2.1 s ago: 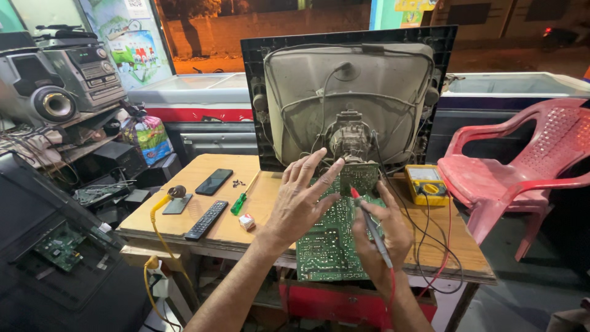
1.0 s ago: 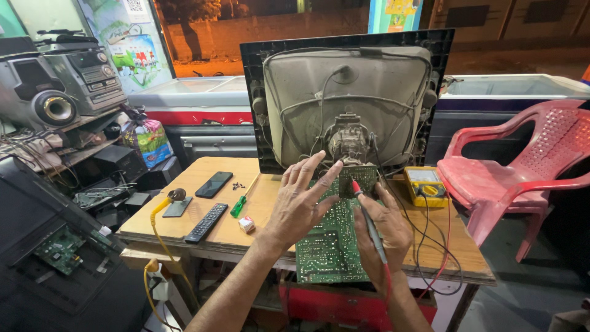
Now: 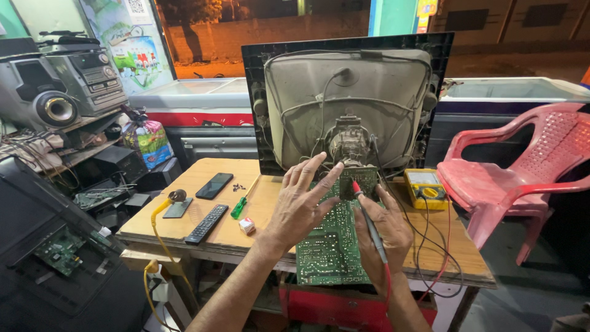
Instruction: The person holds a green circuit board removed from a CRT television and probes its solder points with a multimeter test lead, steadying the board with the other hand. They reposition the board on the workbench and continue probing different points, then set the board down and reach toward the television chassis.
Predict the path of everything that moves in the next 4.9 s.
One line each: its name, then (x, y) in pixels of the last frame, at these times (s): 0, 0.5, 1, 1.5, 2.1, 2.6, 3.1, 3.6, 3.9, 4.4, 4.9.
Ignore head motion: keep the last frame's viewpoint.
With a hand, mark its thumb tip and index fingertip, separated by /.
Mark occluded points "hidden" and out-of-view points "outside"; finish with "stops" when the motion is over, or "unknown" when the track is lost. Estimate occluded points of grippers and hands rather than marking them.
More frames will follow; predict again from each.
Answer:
grey multimeter probe with red tip: (371, 224) (370, 225) (376, 224) (371, 223) (360, 220) (357, 217) (356, 217) (354, 225) (360, 233) (374, 239) (370, 241)
left hand: (337, 201)/(342, 164) (336, 202)/(340, 164) (343, 202)/(349, 165) (340, 202)/(344, 165) (331, 202)/(335, 166) (329, 203)/(333, 167) (330, 202)/(332, 168) (325, 207)/(328, 174) (330, 212)/(333, 179) (337, 216)/(340, 182) (336, 216)/(338, 183)
right hand: (356, 209)/(361, 196) (354, 210)/(360, 197) (362, 208)/(367, 197) (358, 207)/(363, 197) (348, 205)/(351, 196) (345, 205)/(349, 194) (343, 206)/(347, 194) (343, 211)/(346, 202) (348, 220)/(353, 209) (362, 223)/(367, 212) (360, 228)/(361, 217)

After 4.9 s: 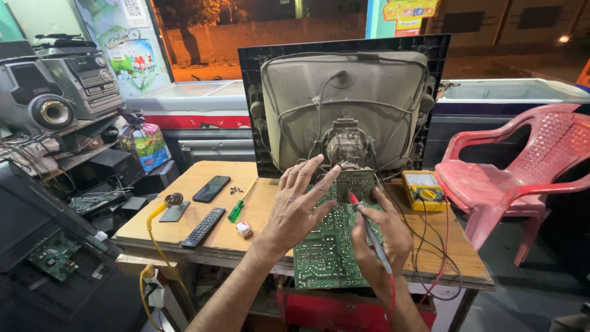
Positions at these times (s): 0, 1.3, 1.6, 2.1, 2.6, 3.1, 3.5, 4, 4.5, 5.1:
grey multimeter probe with red tip: (371, 232) (365, 249) (364, 249) (362, 241) (363, 240) (379, 241) (383, 247) (381, 242) stops
left hand: (335, 205)/(338, 167) (330, 219)/(335, 181) (328, 219)/(332, 182) (327, 213)/(331, 175) stops
right hand: (360, 218)/(362, 205) (353, 229)/(357, 221) (352, 231)/(355, 221) (350, 224)/(353, 212) (352, 223)/(356, 211) (369, 221)/(372, 215) (373, 222)/(378, 223) (372, 220)/(383, 218) (370, 218)/(381, 215) (370, 217)/(379, 214)

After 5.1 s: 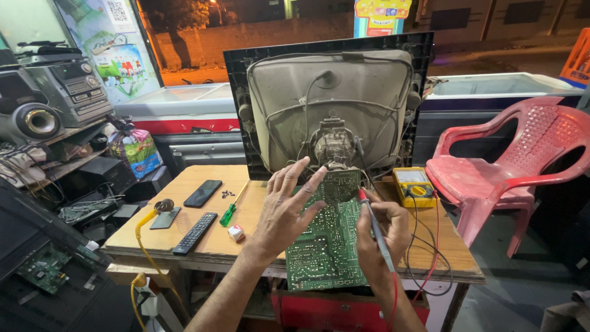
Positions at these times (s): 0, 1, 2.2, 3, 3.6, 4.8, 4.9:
grey multimeter probe with red tip: (376, 230) (379, 229) (381, 234) (371, 243) (366, 242) (365, 234) (366, 236)
right hand: (365, 209)/(375, 206) (366, 208)/(373, 207) (370, 213)/(378, 211) (359, 220)/(368, 215) (352, 221)/(363, 214) stops

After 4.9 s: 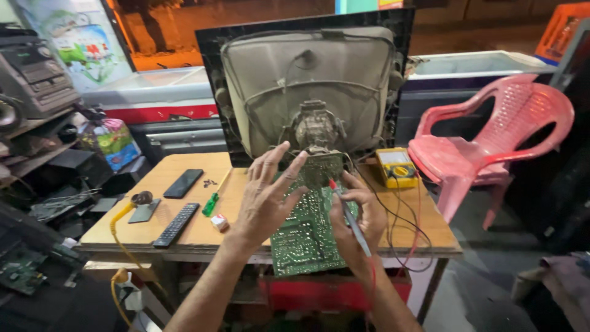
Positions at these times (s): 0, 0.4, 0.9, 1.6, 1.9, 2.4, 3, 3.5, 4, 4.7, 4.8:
grey multimeter probe with red tip: (350, 218) (351, 220) (357, 226) (348, 232) (346, 231) (340, 229) (339, 227) (336, 225) (334, 226) (339, 225) (341, 225)
right hand: (336, 199)/(345, 194) (335, 200)/(346, 196) (342, 203)/(350, 198) (335, 208)/(343, 203) (334, 207)/(341, 202) (327, 208)/(338, 202) (325, 206)/(333, 205) (321, 205)/(330, 205) (321, 207)/(328, 208) (325, 205)/(333, 206) (326, 206)/(335, 207)

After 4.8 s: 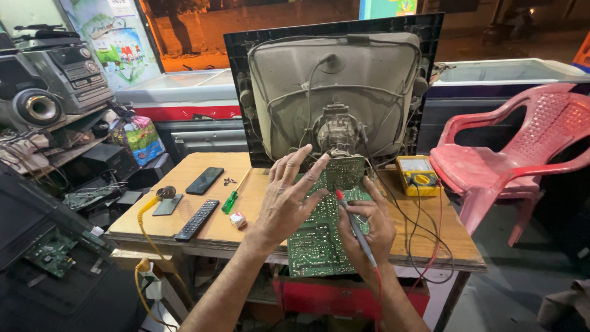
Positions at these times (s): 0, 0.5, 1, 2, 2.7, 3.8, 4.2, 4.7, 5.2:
grey multimeter probe with red tip: (356, 229) (359, 237) (358, 237) (357, 236) (355, 236) (352, 243) (351, 244) (355, 247) (360, 247)
left hand: (325, 194)/(327, 157) (327, 199)/(329, 162) (328, 201)/(330, 164) (324, 201)/(326, 163) (324, 201)/(326, 163) (324, 207)/(324, 169) stops
right hand: (342, 209)/(350, 210) (344, 216)/(353, 217) (344, 217)/(353, 218) (341, 216)/(351, 217) (340, 218)/(348, 220) (339, 224)/(345, 223) (336, 224)/(343, 224) (340, 225)/(348, 226) (346, 224)/(352, 226)

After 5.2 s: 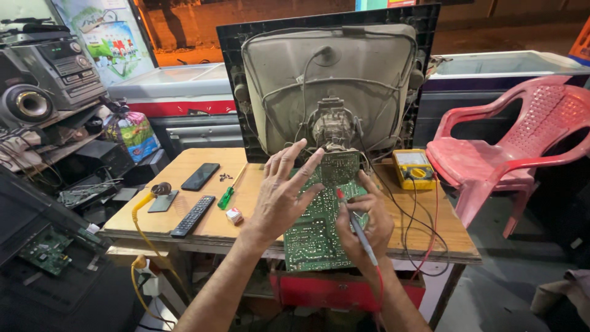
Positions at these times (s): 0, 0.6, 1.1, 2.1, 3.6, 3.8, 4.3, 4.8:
grey multimeter probe with red tip: (357, 227) (364, 225) (361, 224) (359, 231) (349, 237) (349, 237) (351, 243) (360, 246)
left hand: (321, 189)/(322, 150) (322, 189)/(322, 151) (320, 188)/(321, 150) (319, 193)/(318, 156) (308, 202)/(307, 162) (309, 202)/(308, 163) (308, 206)/(307, 169) (313, 209)/(315, 172)
right hand: (343, 206)/(349, 207) (349, 203)/(355, 207) (346, 201)/(353, 204) (343, 208)/(351, 211) (333, 214)/(343, 217) (333, 214)/(343, 218) (336, 219)/(345, 223) (344, 225)/(352, 222)

